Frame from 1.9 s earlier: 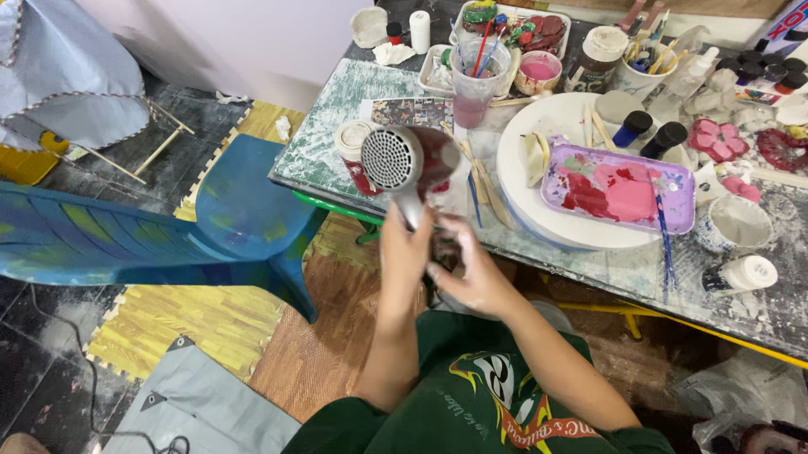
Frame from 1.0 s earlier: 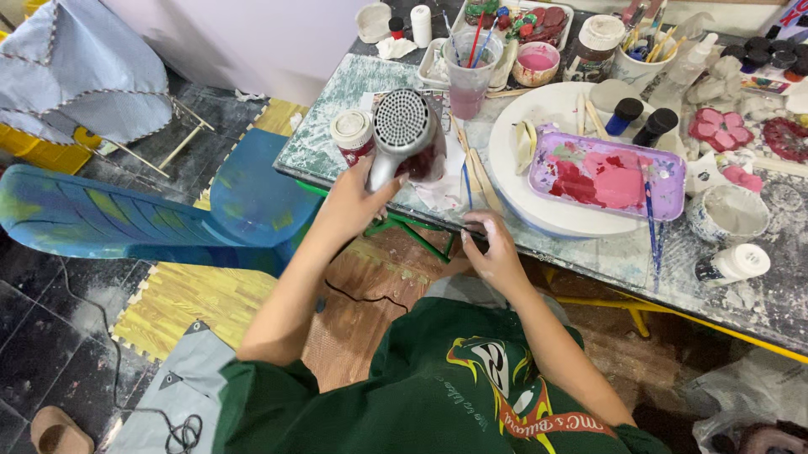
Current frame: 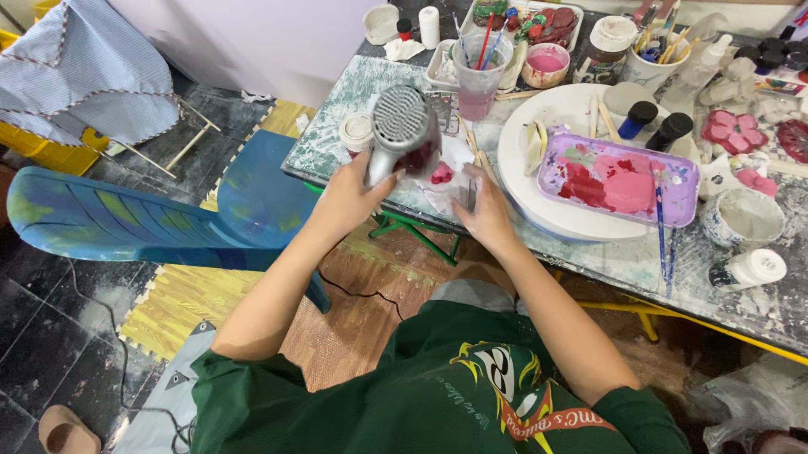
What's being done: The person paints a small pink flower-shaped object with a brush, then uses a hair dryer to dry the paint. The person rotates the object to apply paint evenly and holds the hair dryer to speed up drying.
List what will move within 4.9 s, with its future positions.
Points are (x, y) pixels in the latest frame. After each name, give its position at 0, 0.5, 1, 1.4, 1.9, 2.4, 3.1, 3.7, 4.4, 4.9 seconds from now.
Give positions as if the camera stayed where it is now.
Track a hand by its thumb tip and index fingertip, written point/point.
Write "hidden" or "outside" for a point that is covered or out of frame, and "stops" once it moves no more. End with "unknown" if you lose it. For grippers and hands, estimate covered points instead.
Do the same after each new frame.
red and silver hair dryer: (405, 132) (436, 160) (472, 147) (509, 139) (481, 147) (479, 148) (486, 134) (476, 116) (456, 130) (459, 134)
left hand: (395, 178)/(379, 166) (422, 202)/(401, 184) (468, 201)/(471, 181) (496, 215)/(497, 188) (485, 203)/(486, 186) (486, 200)/(488, 185) (482, 201)/(485, 185) (465, 174)/(439, 101) (470, 171)/(439, 112) (454, 182)/(429, 113)
right hand: (453, 201)/(470, 169) (471, 194)/(478, 159) (478, 216)/(483, 189) (507, 214)/(519, 180) (489, 224)/(500, 185) (488, 223)/(500, 182) (503, 196)/(529, 149) (509, 175)/(522, 126) (497, 181)/(511, 133) (501, 187)/(510, 139)

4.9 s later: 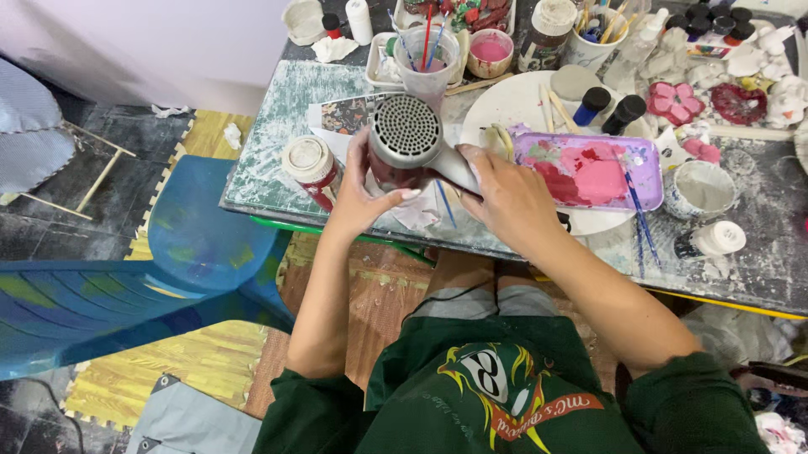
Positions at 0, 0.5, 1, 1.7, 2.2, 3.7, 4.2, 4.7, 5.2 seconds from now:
red and silver hair dryer: (408, 148) (415, 141) (413, 147) (414, 150) (417, 149) (374, 223) (368, 240) stops
left hand: (411, 197)/(371, 127) (368, 166)/(374, 139) (358, 151)/(381, 137) (346, 134)/(367, 118) (350, 147)/(373, 139) (409, 202)/(342, 184) (408, 214)/(338, 196) (410, 216)/(338, 197) (415, 223)/(343, 204)
right hand: (461, 198)/(463, 149) (463, 195)/(468, 145) (461, 194)/(465, 145) (459, 195)/(466, 147) (468, 190)/(470, 146) (435, 278)/(433, 230) (432, 309)/(432, 262) (433, 309)/(430, 259) (439, 306)/(437, 259)

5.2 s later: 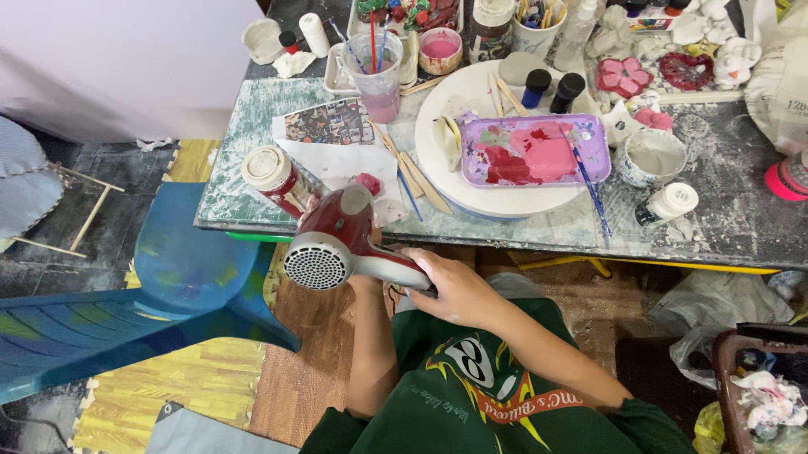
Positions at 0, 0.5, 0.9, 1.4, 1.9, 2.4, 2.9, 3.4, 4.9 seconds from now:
red and silver hair dryer: (337, 242) (334, 242) (338, 243) (358, 241) (437, 166) (400, 164) (387, 181) (405, 155) (393, 160)
left hand: (379, 219)/(306, 207) (385, 224)/(312, 211) (388, 222)/(315, 209) (387, 214)/(312, 202) (330, 214)/(298, 192) (335, 217)/(338, 200) (346, 215)/(342, 191) (317, 207)/(324, 185) (338, 209)/(351, 198)
right hand: (410, 295)/(404, 251) (406, 295)/(403, 256) (406, 294)/(408, 263) (414, 290)/(421, 251) (446, 239)/(455, 219) (422, 235)/(433, 205) (418, 246)/(424, 206) (421, 225)/(431, 192) (417, 232)/(424, 200)

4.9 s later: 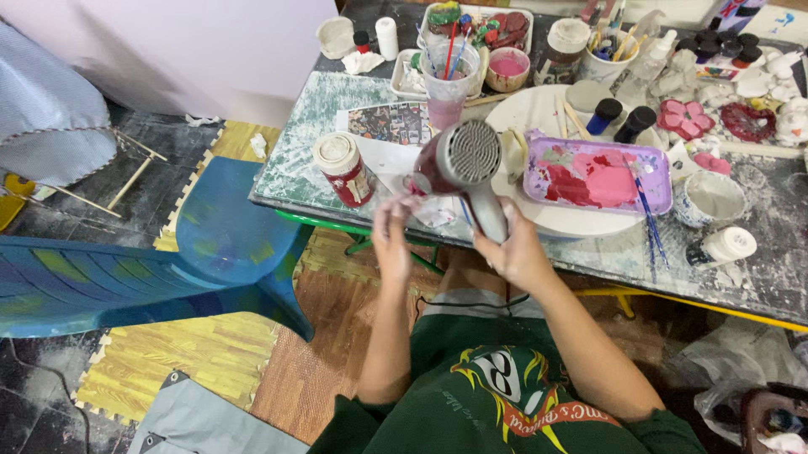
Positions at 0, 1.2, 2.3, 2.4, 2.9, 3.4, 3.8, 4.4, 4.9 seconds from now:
red and silver hair dryer: (461, 164) (389, 195) (456, 163) (465, 158) (466, 155) (458, 199) (489, 202) (470, 206) (452, 245)
left hand: (396, 204)/(409, 195) (411, 238)/(412, 239) (476, 207)/(467, 193) (484, 203)/(477, 189) (498, 202)/(500, 182) (503, 232)/(514, 211) (514, 256)/(506, 244) (454, 239)/(434, 222) (454, 239)/(437, 221)
right hand: (473, 237)/(484, 207) (477, 234)/(478, 222) (494, 241)/(506, 211) (492, 234)/(511, 193) (498, 234)/(517, 188) (494, 267)/(509, 220) (498, 255)/(517, 240) (486, 250)/(508, 228) (491, 283)/(500, 246)

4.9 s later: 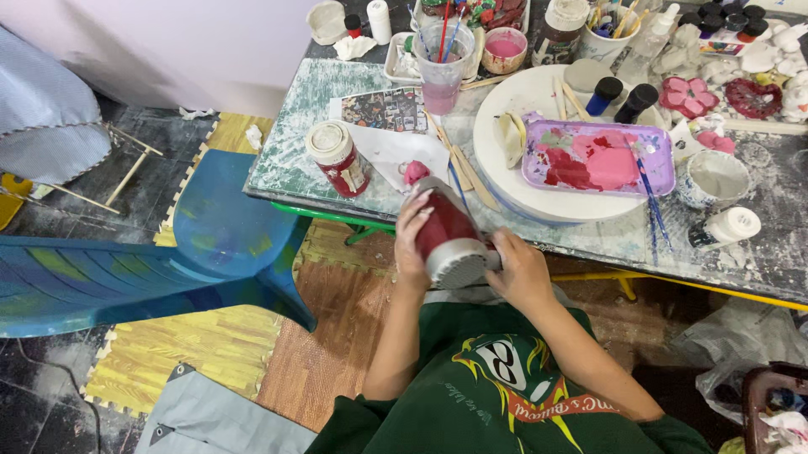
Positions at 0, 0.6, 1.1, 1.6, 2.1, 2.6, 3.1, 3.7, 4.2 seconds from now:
red and silver hair dryer: (446, 236) (432, 242) (448, 194) (445, 121) (448, 114) (428, 123) (427, 136) (436, 107) (433, 102)
left hand: (447, 230)/(429, 212) (433, 239)/(411, 228) (435, 220)/(395, 176) (411, 203)/(383, 165) (406, 198)/(387, 166) (442, 170)/(390, 113) (455, 173)/(392, 109) (373, 176)/(369, 155) (378, 174)/(380, 158)
right hand: (487, 273)/(494, 235) (480, 274)/(478, 242) (467, 240)/(488, 206) (475, 183)/(488, 132) (482, 174)/(496, 127) (473, 178)/(479, 127) (476, 181)/(484, 130) (469, 157)/(483, 114) (469, 148)/(482, 105)

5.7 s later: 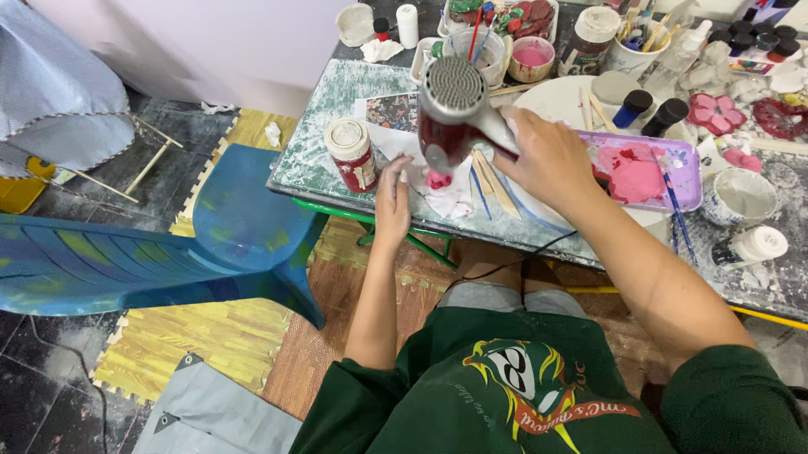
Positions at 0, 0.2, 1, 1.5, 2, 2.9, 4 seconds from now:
red and silver hair dryer: (454, 111) (463, 117) (462, 137) (434, 210) (444, 230) (455, 218) (392, 124)
left hand: (402, 173)/(408, 158) (396, 173)/(402, 159) (399, 179)/(404, 154) (460, 212)/(413, 172) (454, 226)/(421, 203) (464, 219)/(433, 174) (364, 184)/(342, 164)
right hand: (494, 159)/(504, 115) (505, 165)/(514, 118) (500, 183)/(509, 141) (476, 246)/(484, 209) (481, 267)/(495, 235) (473, 262)/(490, 242) (396, 157)/(402, 151)

